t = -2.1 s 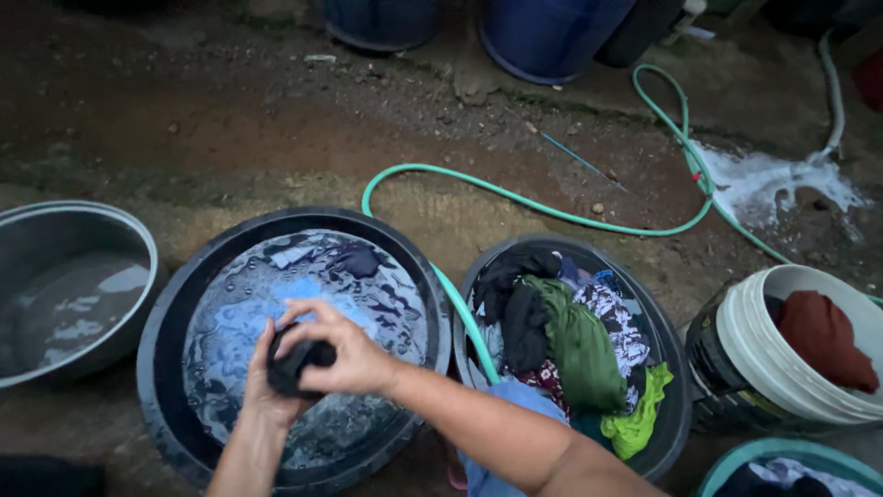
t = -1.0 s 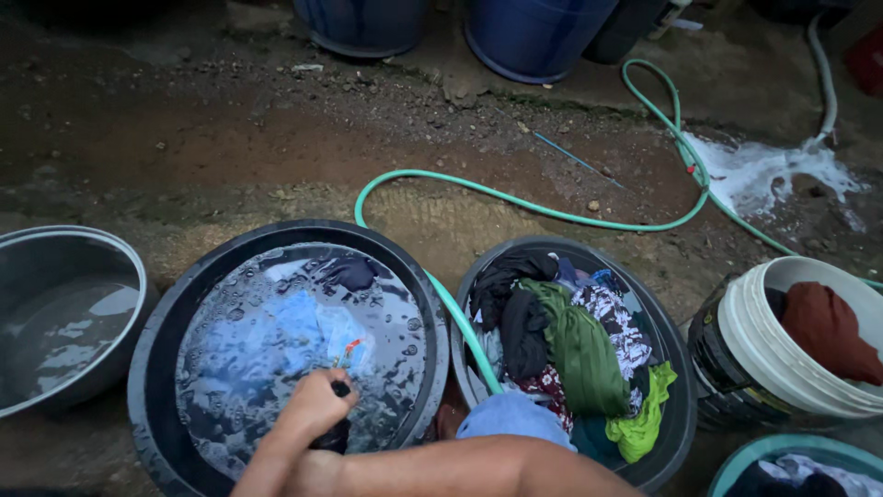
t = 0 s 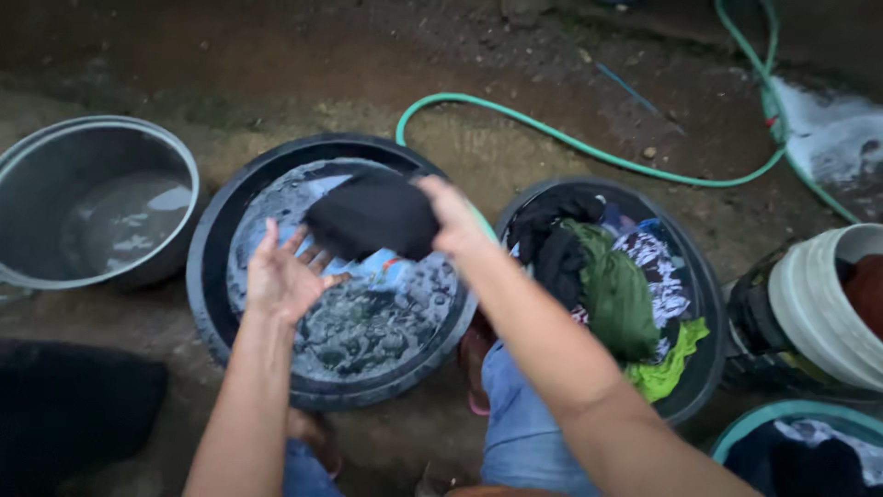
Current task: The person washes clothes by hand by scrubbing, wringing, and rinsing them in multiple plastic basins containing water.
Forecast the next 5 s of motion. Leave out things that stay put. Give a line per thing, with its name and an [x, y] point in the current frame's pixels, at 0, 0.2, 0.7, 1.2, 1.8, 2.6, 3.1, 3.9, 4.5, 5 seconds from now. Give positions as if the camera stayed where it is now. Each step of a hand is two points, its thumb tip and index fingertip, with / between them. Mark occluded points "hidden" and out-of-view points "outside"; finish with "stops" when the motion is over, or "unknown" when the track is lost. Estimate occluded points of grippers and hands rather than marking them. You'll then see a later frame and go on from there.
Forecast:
black garment: [373, 215] [483, 159] [589, 242] [544, 249] stops
light blue patterned garment: [362, 268] [362, 268] [362, 268] [362, 268] [362, 268] [359, 281] [374, 165] [337, 268] [366, 313] [365, 320]
left hand: [264, 220]/[318, 218] [250, 220]/[295, 220] [270, 227]/[309, 225] [258, 218]/[298, 215] [237, 235]/[275, 227] [292, 232]/[307, 225] [241, 227]/[306, 221] [305, 220]/[299, 201] [286, 220]/[262, 215] [301, 228]/[268, 215]
right hand: [420, 183]/[409, 191] [539, 143]/[521, 142] [639, 232]/[619, 230] [535, 187]/[539, 194] [390, 307]/[362, 267] [383, 261]/[378, 259] [413, 163]/[379, 144] [326, 317]/[308, 201] [368, 314]/[355, 293] [357, 285]/[375, 273]

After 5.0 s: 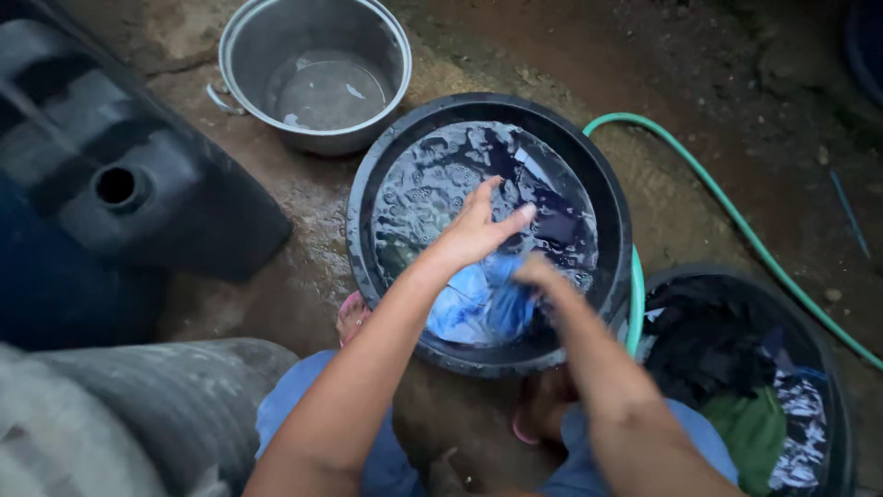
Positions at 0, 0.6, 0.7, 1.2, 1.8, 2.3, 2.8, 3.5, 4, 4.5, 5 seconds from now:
light blue patterned garment: [476, 300] [665, 171] [684, 184] [555, 203] [548, 182] [581, 205] [584, 196] [542, 236] [513, 270] [473, 321] [457, 339]
left hand: [529, 208]/[490, 174] [562, 268]/[540, 184] [559, 257]/[552, 205] [562, 188]/[550, 151] [498, 139]/[511, 112] [504, 223]/[530, 223] [479, 170]/[528, 170] [484, 191]/[507, 183] [479, 201]/[488, 217] [475, 273]/[476, 279] [467, 296]/[465, 304]
right hand: [496, 269]/[513, 265] [831, 158]/outside [818, 175]/outside [544, 272]/[592, 190] [616, 194]/[605, 173] [642, 171]/[626, 158] [653, 188]/[623, 167] [616, 217]/[566, 207] [516, 290]/[536, 267] [448, 360]/[459, 324] [424, 392]/[420, 345]

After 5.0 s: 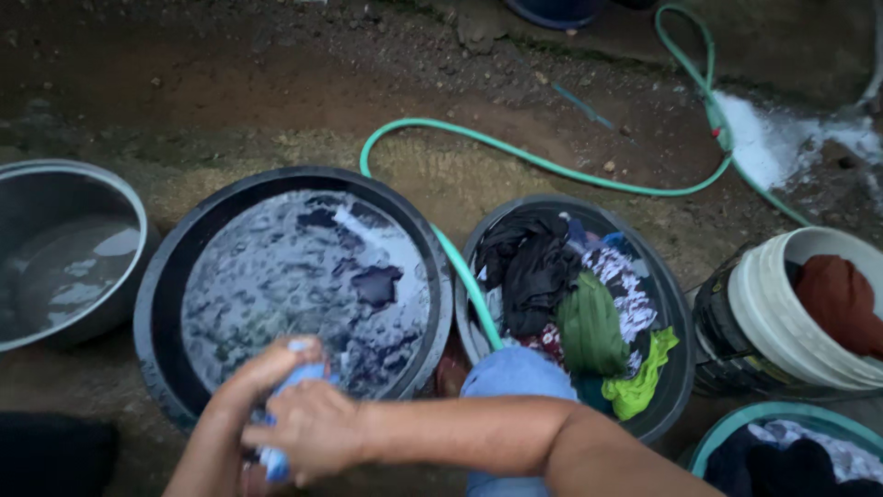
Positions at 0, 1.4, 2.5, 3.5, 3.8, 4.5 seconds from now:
light blue patterned garment: [287, 407] [709, 319] hidden hidden hidden hidden
navy garment with white trim: [374, 284] [374, 284] [374, 284] [357, 313] [358, 217] [371, 181]
left hand: [315, 351]/[319, 358] [526, 248]/[538, 242] [319, 252]/[322, 252] [279, 240]/[282, 228] [322, 290]/[307, 234] [311, 281]/[295, 272]
right hand: [293, 473]/[256, 438] [797, 319]/[754, 300] [352, 255]/[355, 239] [359, 290]/[358, 273] [332, 198]/[343, 197] [353, 114]/[369, 98]

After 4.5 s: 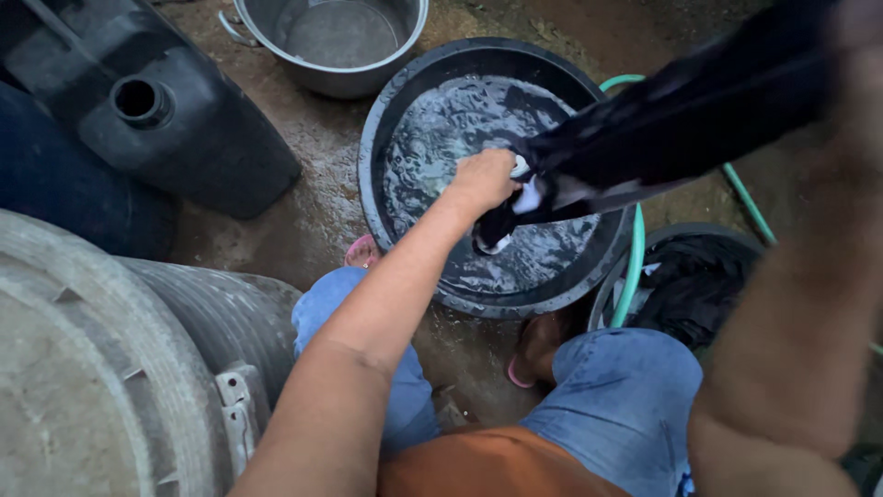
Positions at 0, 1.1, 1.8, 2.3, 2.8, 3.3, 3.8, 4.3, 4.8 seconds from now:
navy garment with white trim: [648, 138] [529, 122] [546, 171] [528, 191] [524, 215] [493, 223] [500, 222] [704, 46] [655, 195]
left hand: [516, 185]/[509, 168] [485, 61]/[518, 54] [504, 102]/[509, 100] [538, 139]/[536, 152] [529, 143]/[521, 146] [523, 126]/[509, 115] [553, 148]/[530, 110] [568, 219]/[546, 91] [541, 163]/[535, 122]
right hand: [733, 64]/[754, 58] [523, 165]/[524, 152] [638, 133]/[600, 139] [573, 156]/[546, 151] [554, 224]/[548, 196] [476, 269]/[471, 252] [516, 189]/[516, 173] unknown

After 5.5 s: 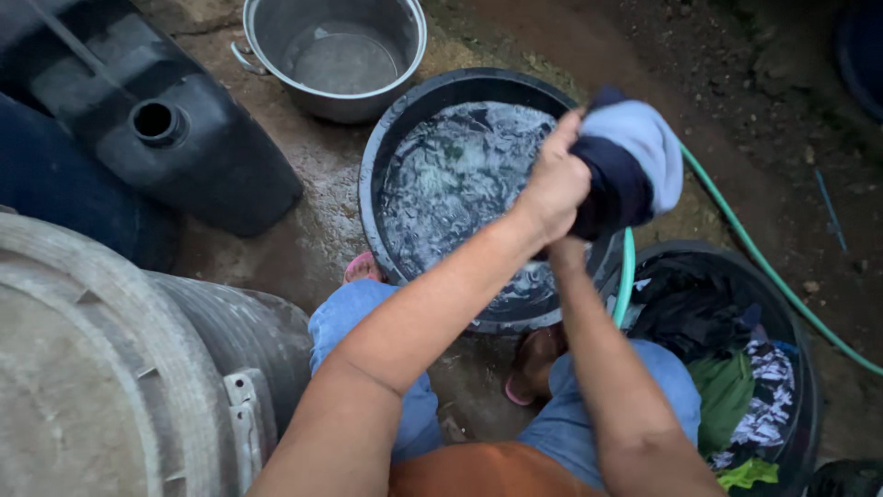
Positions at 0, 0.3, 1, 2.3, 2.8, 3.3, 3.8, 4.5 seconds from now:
navy garment with white trim: [621, 166] [583, 153] [601, 174] [488, 241] [453, 287] [452, 302] [666, 213] [739, 306]
left hand: [587, 161]/[598, 108] [497, 128]/[515, 119] [508, 158]/[568, 172] [488, 180]/[493, 200] [506, 252]/[495, 265] [505, 269]/[488, 279] [501, 148]/[520, 175] [500, 141]/[508, 155]
right hand: [545, 212]/[566, 189] [660, 144]/[640, 126] [658, 168]/[645, 150] [501, 256]/[522, 231] [440, 346]/[429, 305] [430, 336]/[416, 318] [779, 198]/[790, 194] [671, 331]/[678, 304]

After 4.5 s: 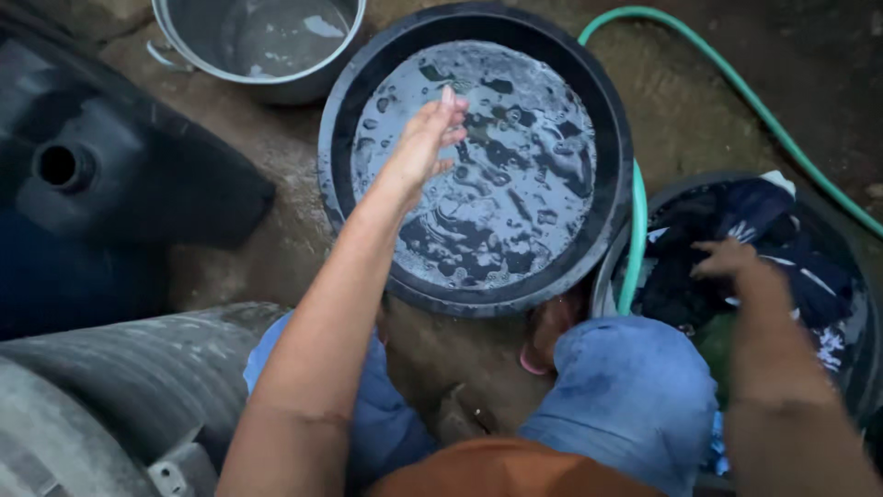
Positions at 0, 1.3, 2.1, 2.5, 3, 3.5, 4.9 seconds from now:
small dark green cloth: hidden [472, 195] [541, 144] [511, 180] [486, 166] [577, 101] [494, 138]
left hand: [447, 105]/[466, 116] [448, 99]/[446, 90] [514, 145]/[484, 125] [529, 152]/[517, 133] [502, 130]/[481, 105] [516, 213]/[500, 138] [500, 119]/[507, 138]
right hand: [690, 267]/[695, 236] [468, 236]/[478, 218] [758, 19]/outside [575, 166]/[582, 142] [544, 131]/[535, 119] [665, 67]/[669, 33] [535, 111]/[527, 87]

